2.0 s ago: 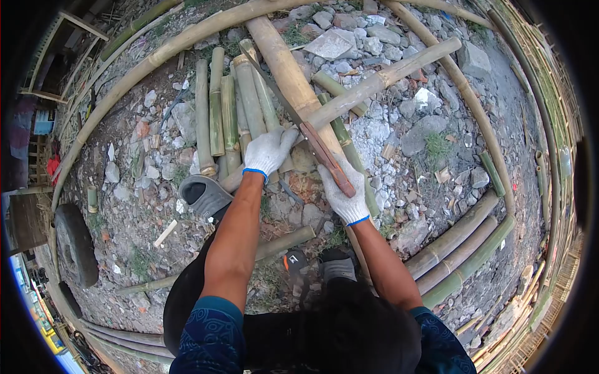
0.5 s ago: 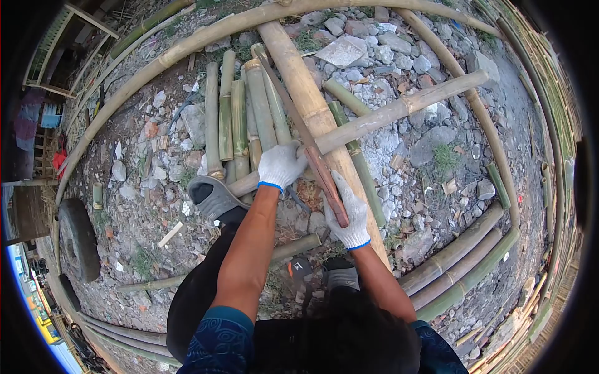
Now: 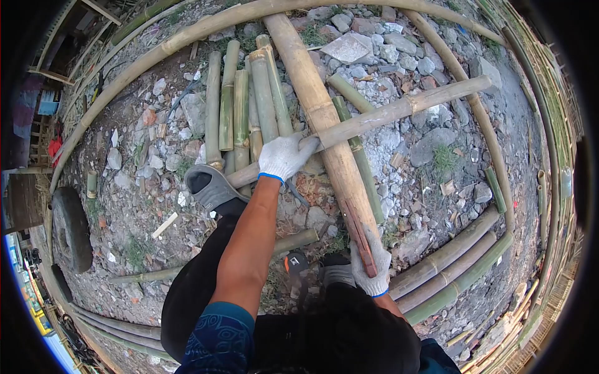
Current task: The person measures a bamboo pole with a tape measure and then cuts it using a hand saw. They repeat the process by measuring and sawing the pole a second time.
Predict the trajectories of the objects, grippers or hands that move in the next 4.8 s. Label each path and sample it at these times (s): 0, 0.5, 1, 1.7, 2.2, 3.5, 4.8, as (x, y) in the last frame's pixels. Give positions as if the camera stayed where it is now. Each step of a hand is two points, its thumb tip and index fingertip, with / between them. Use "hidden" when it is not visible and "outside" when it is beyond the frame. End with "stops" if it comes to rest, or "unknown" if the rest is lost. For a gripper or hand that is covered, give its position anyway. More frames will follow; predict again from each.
hand saw with wooden handle: (343, 201) (351, 221) (351, 223) (341, 202) (340, 201) (342, 160) (343, 158)
left hand: (315, 141)/(300, 142) (315, 141)/(300, 142) (314, 141)/(299, 140) (313, 140)/(300, 141) (314, 140)/(300, 139) (326, 136)/(309, 141) (313, 124)/(304, 137)
right hand: (354, 248)/(362, 227) (361, 265)/(368, 246) (365, 264)/(372, 248) (356, 253)/(364, 231) (352, 248)/(364, 226) (354, 214)/(362, 194) (356, 212)/(364, 195)

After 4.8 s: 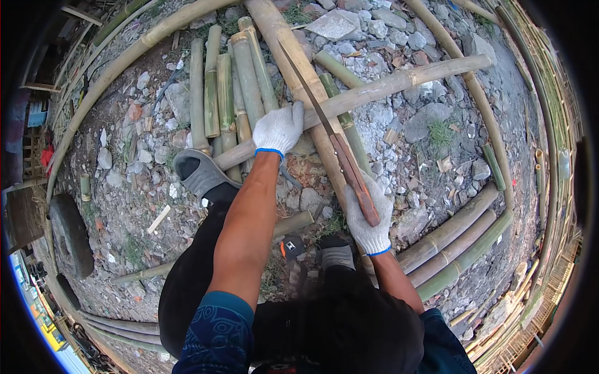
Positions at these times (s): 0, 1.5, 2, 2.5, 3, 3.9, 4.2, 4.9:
hand saw with wooden handle: (332, 136) (362, 199) (359, 195) (322, 123) (342, 177) (317, 125) (357, 207) (322, 125)
long tan bamboo pole: (358, 96) (353, 89) (349, 84) (362, 114) (364, 114) (361, 107) (356, 107) (355, 95)
left hand: (299, 103)/(292, 117) (293, 105)/(289, 112) (287, 101)/(283, 111) (299, 120)/(294, 126) (299, 116)/(293, 126) (293, 111)/(289, 127) stops
right hand: (349, 191)/(357, 173) (375, 250)/(384, 230) (376, 249)/(381, 226) (337, 179)/(345, 159) (354, 235)/(365, 214) (330, 176)/(341, 155) (367, 261)/(374, 242) (338, 173)/(347, 155)

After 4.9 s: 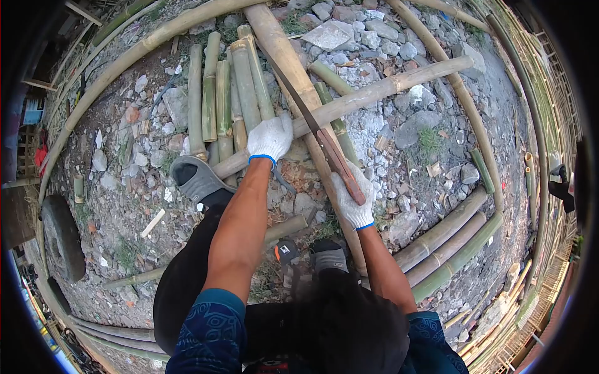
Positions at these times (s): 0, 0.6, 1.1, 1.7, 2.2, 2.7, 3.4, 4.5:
hand saw with wooden handle: (316, 131) (347, 210) (314, 126) (343, 197) (318, 131) (310, 151) (296, 112) (304, 173)
long tan bamboo pole: (348, 103) (352, 109) (344, 98) (348, 105) (340, 101) (348, 89) (354, 82) (378, 127)
left hand: (285, 115)/(281, 125) (291, 121)/(287, 127) (288, 117)/(282, 124) (288, 115)/(283, 125) (288, 117)/(281, 125) (282, 113)/(276, 122) (277, 116)/(272, 118) (208, 88)/(218, 82)
right hand: (332, 177)/(340, 160) (361, 259)/(368, 241) (338, 173)/(345, 156) (357, 245)/(366, 226) (346, 179)/(350, 159) (335, 211)/(348, 185) (332, 173)/(341, 148) (333, 226)/(342, 205)

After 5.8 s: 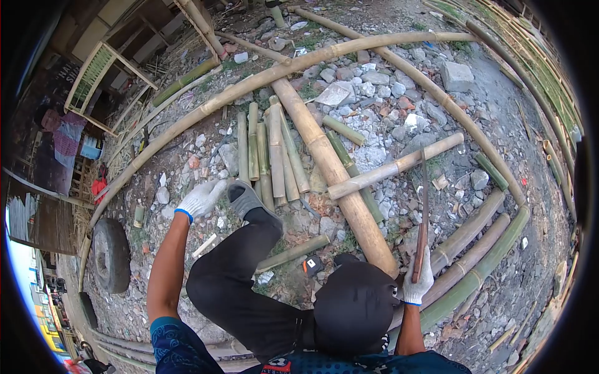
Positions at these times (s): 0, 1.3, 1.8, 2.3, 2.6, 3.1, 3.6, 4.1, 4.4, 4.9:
hand saw with wooden handle: (425, 215) (409, 220) stops
long tan bamboo pole: (397, 166) (397, 164) (273, 152) (282, 222) stops
black and orange tape measure: (313, 266) hidden hidden hidden hidden (325, 246) (308, 257) (312, 252) (296, 239) (265, 240)
left hand: (224, 182)/(222, 185) (275, 308)/(282, 300) (262, 262)/(262, 255) (252, 275)/(259, 273) (256, 293)/(268, 291) (273, 281)/(276, 272) (309, 256)/(316, 245) (307, 254)/(307, 235) (299, 243)/(294, 226) (267, 243)/(266, 234)
right hand: (414, 258)/(427, 247) (373, 167)/(377, 170) (334, 197)/(329, 170) (309, 251)/(302, 240) (318, 273)/(307, 256) (323, 250)/(322, 241) (314, 254)/(306, 261) (310, 245)/(313, 244) (337, 206)/(341, 206) (361, 173)/(366, 165)

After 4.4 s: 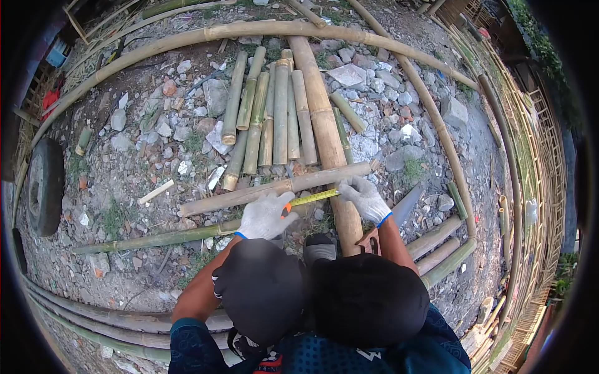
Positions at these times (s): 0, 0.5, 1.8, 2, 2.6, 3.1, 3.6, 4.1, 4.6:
hand saw with wooden handle: (401, 213) (401, 213) (401, 213) (396, 221) (415, 222) (402, 129) (286, 213) (285, 219) (288, 225)
long tan bamboo pole: (277, 189) (277, 189) (293, 173) (294, 172) (287, 176) (284, 179) (286, 178) (286, 176) (291, 176)
black and orange tape measure: (283, 209) (241, 202) (249, 193) (248, 193) (250, 194) (252, 194) (259, 191) (259, 191) (263, 202)
left hand: (293, 215)/(290, 196) (246, 207)/(246, 195) (258, 197)/(256, 183) (258, 196)/(256, 184) (256, 199)/(254, 186) (256, 199)/(260, 178) (256, 198)/(270, 178) (256, 199)/(272, 180) (263, 208)/(271, 190)
right hand: (341, 187)/(341, 187) (365, 161)/(371, 155) (353, 195)/(369, 174) (361, 237)/(381, 228) (416, 231)/(429, 225) (439, 181)/(439, 155) (301, 262)/(313, 238) (295, 271)/(308, 245) (295, 272)/(304, 250)

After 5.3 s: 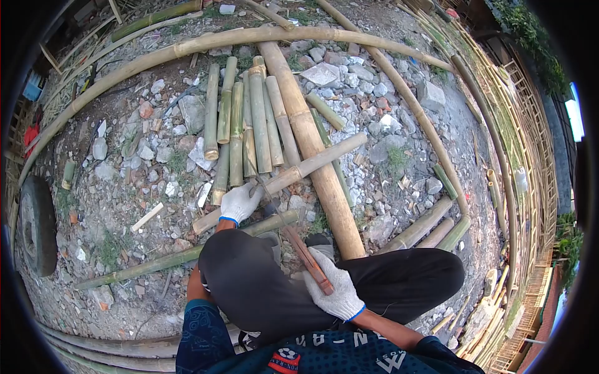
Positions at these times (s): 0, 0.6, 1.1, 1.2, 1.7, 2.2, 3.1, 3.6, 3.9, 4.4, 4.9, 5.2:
hand saw with wooden handle: (286, 227) (330, 141) (325, 161) (322, 163) (318, 161) (317, 169) (307, 109) (283, 70) (273, 128) (278, 124) (288, 140) (290, 154)
long tan bamboo pole: (284, 180) (289, 118) (299, 121) (298, 121) (298, 121) (295, 121) (291, 124) (275, 123) (269, 124) (260, 125) (264, 130) (265, 133)
left hand: (262, 187)/(252, 189) (285, 116)/(266, 129) (285, 126)/(270, 129) (284, 128)/(269, 130) (282, 128)/(270, 128) (281, 126)/(269, 129) (281, 139)/(264, 131) (262, 135)/(257, 124) (252, 133)/(250, 123) (259, 129)/(246, 127) (262, 131)/(249, 133) (261, 136)/(250, 135)
right hand: (306, 275)/(313, 246) (357, 190)/(360, 165) (328, 211)/(335, 192) (327, 213)/(334, 193) (327, 208)/(335, 187) (331, 204)/(329, 189) (323, 144)/(325, 132) (304, 90)/(309, 90) (286, 154)/(294, 150) (292, 163)/(300, 154) (304, 186)/(311, 171) (306, 205)/(314, 182)

